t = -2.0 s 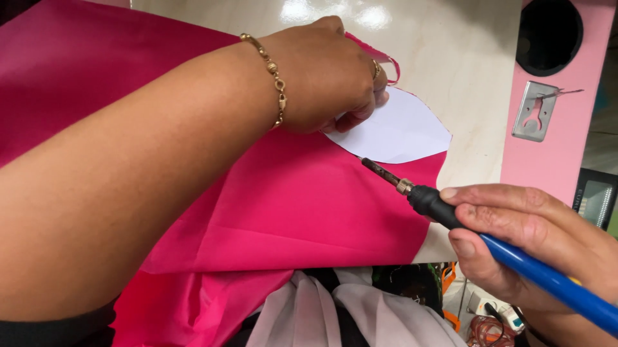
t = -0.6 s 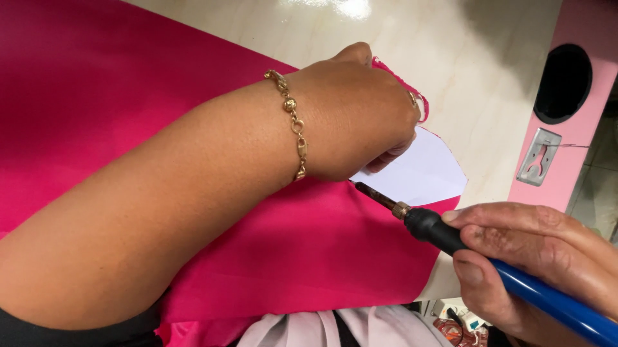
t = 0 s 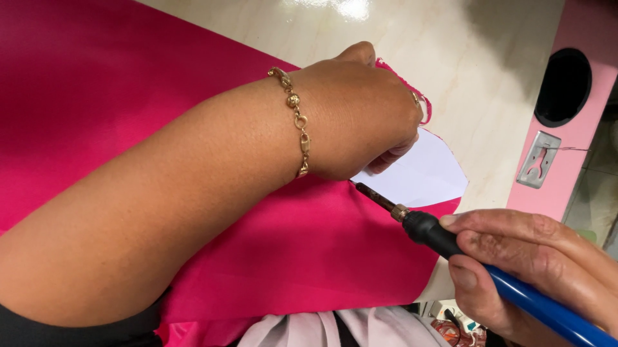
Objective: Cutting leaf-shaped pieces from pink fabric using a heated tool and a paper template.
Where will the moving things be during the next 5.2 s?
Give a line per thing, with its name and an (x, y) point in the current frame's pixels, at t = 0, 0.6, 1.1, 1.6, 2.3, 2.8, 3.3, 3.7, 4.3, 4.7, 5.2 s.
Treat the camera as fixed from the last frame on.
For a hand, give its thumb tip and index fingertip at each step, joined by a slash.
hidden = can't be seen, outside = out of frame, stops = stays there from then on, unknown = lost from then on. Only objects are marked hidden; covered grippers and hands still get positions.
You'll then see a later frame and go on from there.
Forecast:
blue and black soldering iron: (456, 247) (454, 246) (454, 249) (456, 252) (462, 258) (467, 261) (474, 266) (477, 265) (484, 272) (585, 340) (600, 295)
left hand: (334, 141)/(355, 172) (332, 141)/(354, 172) (334, 141)/(355, 171) (333, 138)/(354, 169) (332, 137)/(355, 168) (325, 139)/(349, 171) (329, 136)/(348, 176) (335, 130)/(352, 173) (330, 137)/(355, 174) (328, 130)/(358, 165) (369, 147)/(378, 154)
right hand: (448, 263)/(457, 239) (446, 260)/(457, 241) (447, 262)/(458, 241) (449, 262)/(459, 243) (460, 265)/(468, 253) (463, 271)/(472, 257) (468, 277)/(480, 264) (472, 275)/(482, 261) (473, 281)/(487, 262) outside/(545, 325) outside/(574, 294)

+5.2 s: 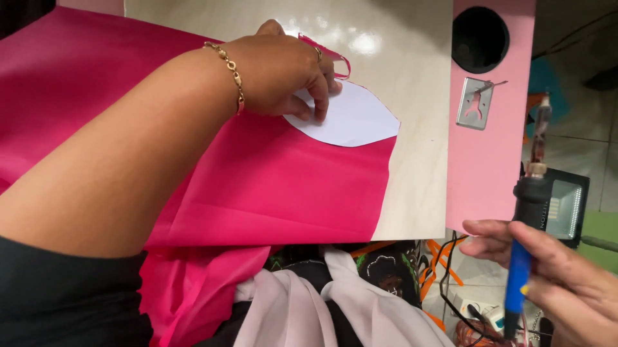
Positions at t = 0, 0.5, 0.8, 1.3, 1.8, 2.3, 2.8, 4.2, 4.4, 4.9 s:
blue and black soldering iron: (528, 220) (492, 210) (425, 191) (401, 181) (386, 180) (373, 179) (374, 181) (381, 185) (384, 186) (387, 187)
left hand: (304, 116)/(315, 123) (296, 122)/(314, 119) (296, 124)/(324, 113) (295, 124)/(324, 116) stops
right hand: (529, 276)/(505, 222) (487, 235)/(512, 221) (429, 206)/(432, 185) (408, 188)/(399, 174) (392, 187)/(383, 170) (378, 185)/(370, 170) (380, 188)/(371, 170) (383, 192)/(378, 173) (386, 194)/(381, 175) (391, 195)/(383, 176)

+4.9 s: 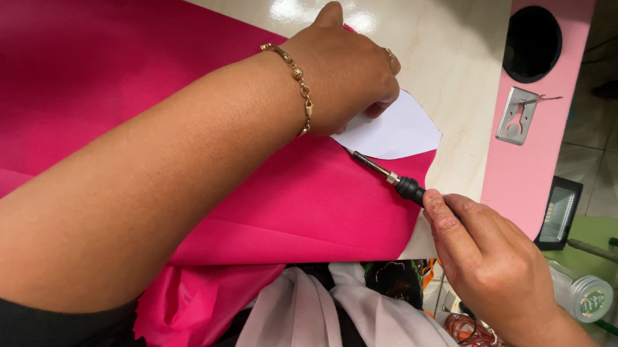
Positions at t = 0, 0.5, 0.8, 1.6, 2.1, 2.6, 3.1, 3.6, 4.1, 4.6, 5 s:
blue and black soldering iron: (433, 202) (440, 199) (443, 198) (448, 197) (453, 196) (455, 194) (456, 194) (461, 194) (466, 191) (469, 189) (473, 186)
left hand: (331, 100)/(358, 118) (328, 109)/(357, 116) (325, 111)/(358, 116) (330, 102)/(353, 118) (319, 103)/(344, 127) (350, 143)/(342, 127) (339, 112)/(352, 122) (362, 117)/(371, 136) (366, 122)/(370, 139) (358, 114)/(364, 137) (354, 117)/(364, 136)
right hand: (435, 212)/(431, 191) (445, 210)/(439, 191) (449, 206)/(444, 190) (456, 205)/(448, 186) (463, 205)/(454, 188) (469, 204)/(458, 187) (467, 205)/(460, 184) (478, 205)/(463, 184) (485, 202)/(468, 181) (488, 202)/(475, 178) (493, 197)/(476, 178)

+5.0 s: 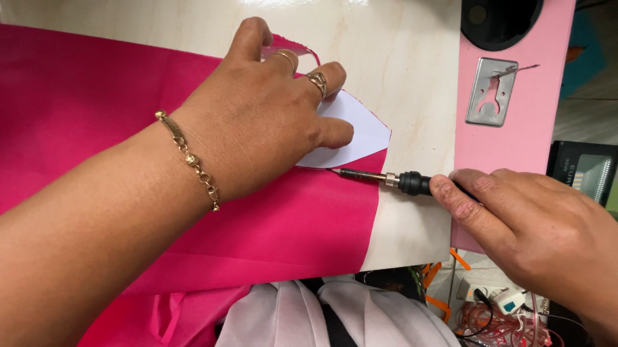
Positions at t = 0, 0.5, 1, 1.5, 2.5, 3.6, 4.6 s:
blue and black soldering iron: (439, 187) (444, 180) (442, 177) (448, 174) (457, 172) (469, 172) (482, 170)
left hand: (298, 124)/(314, 142) (291, 117)/(301, 141) (289, 126)/(301, 146) (288, 128)/(322, 146) (286, 131)/(325, 151) (284, 136)/(339, 148) (287, 137)/(340, 151)
right hand: (465, 198)/(440, 178) (464, 191)/(442, 169) (464, 193)/(442, 167) (483, 191)/(445, 164) (493, 193)/(459, 158) (498, 192)/(468, 161) (515, 195)/(481, 155)

